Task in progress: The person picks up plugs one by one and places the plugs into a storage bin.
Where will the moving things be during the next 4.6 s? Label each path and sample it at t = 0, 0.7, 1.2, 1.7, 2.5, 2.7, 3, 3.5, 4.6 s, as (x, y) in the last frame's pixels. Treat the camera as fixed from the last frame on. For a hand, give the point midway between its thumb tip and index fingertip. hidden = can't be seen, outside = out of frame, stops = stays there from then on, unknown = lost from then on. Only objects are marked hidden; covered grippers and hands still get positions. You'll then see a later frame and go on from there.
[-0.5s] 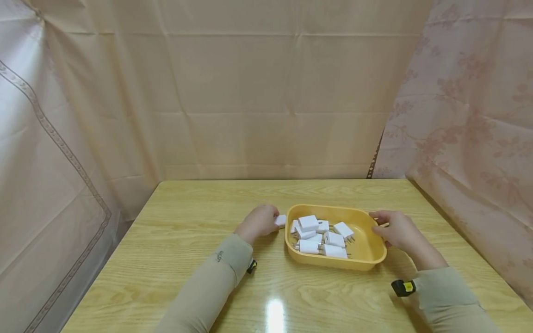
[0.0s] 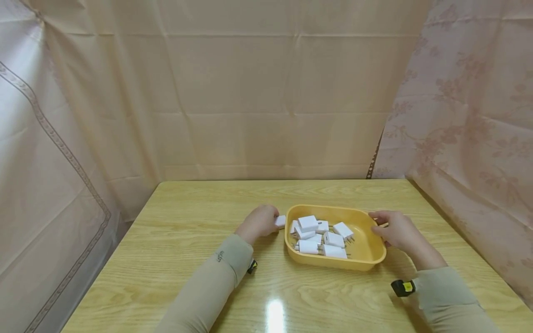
white charger plug: (280, 221) (278, 218) (276, 212) (279, 207) (297, 219) (304, 222) (310, 225) (318, 233) (320, 237)
left hand: (280, 225) (278, 222) (276, 216) (278, 212) (296, 223) (303, 226) (309, 231) (313, 238) unknown

